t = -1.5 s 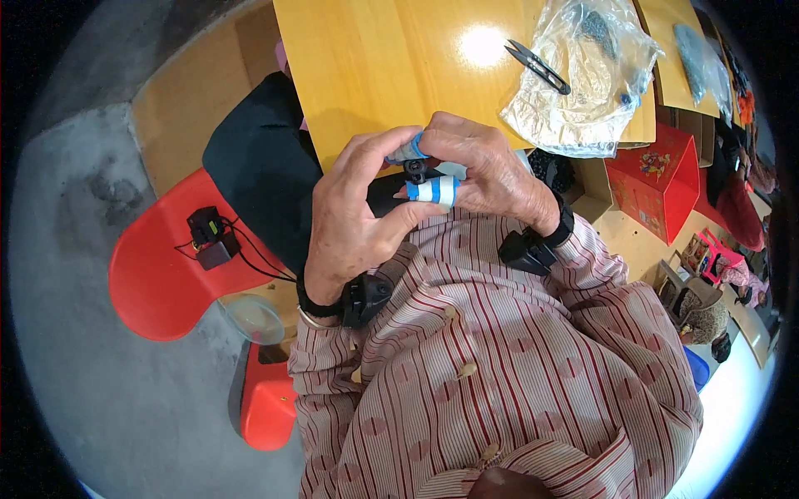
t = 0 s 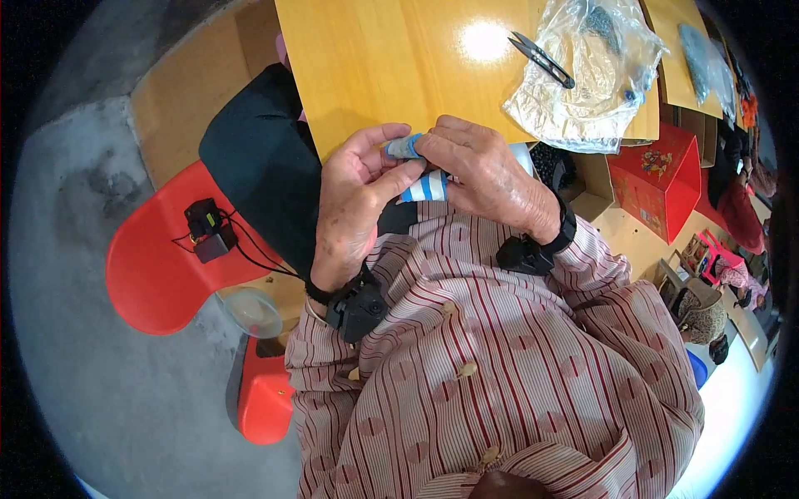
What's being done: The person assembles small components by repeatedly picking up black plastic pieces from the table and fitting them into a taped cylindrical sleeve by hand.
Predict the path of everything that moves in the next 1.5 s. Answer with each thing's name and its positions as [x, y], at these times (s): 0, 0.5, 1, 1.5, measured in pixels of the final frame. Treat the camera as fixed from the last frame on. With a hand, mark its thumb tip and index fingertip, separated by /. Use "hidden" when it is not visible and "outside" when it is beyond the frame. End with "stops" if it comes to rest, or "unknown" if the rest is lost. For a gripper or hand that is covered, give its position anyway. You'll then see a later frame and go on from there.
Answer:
small black plastic piece: hidden [417, 166] [425, 178] [437, 173]
left hand: [416, 163]/[404, 130] [440, 208]/[410, 132] [439, 211]/[420, 148] [448, 211]/[436, 138]
right hand: [436, 178]/[419, 151] [432, 185]/[431, 156] [428, 202]/[431, 168] [440, 197]/[449, 160]

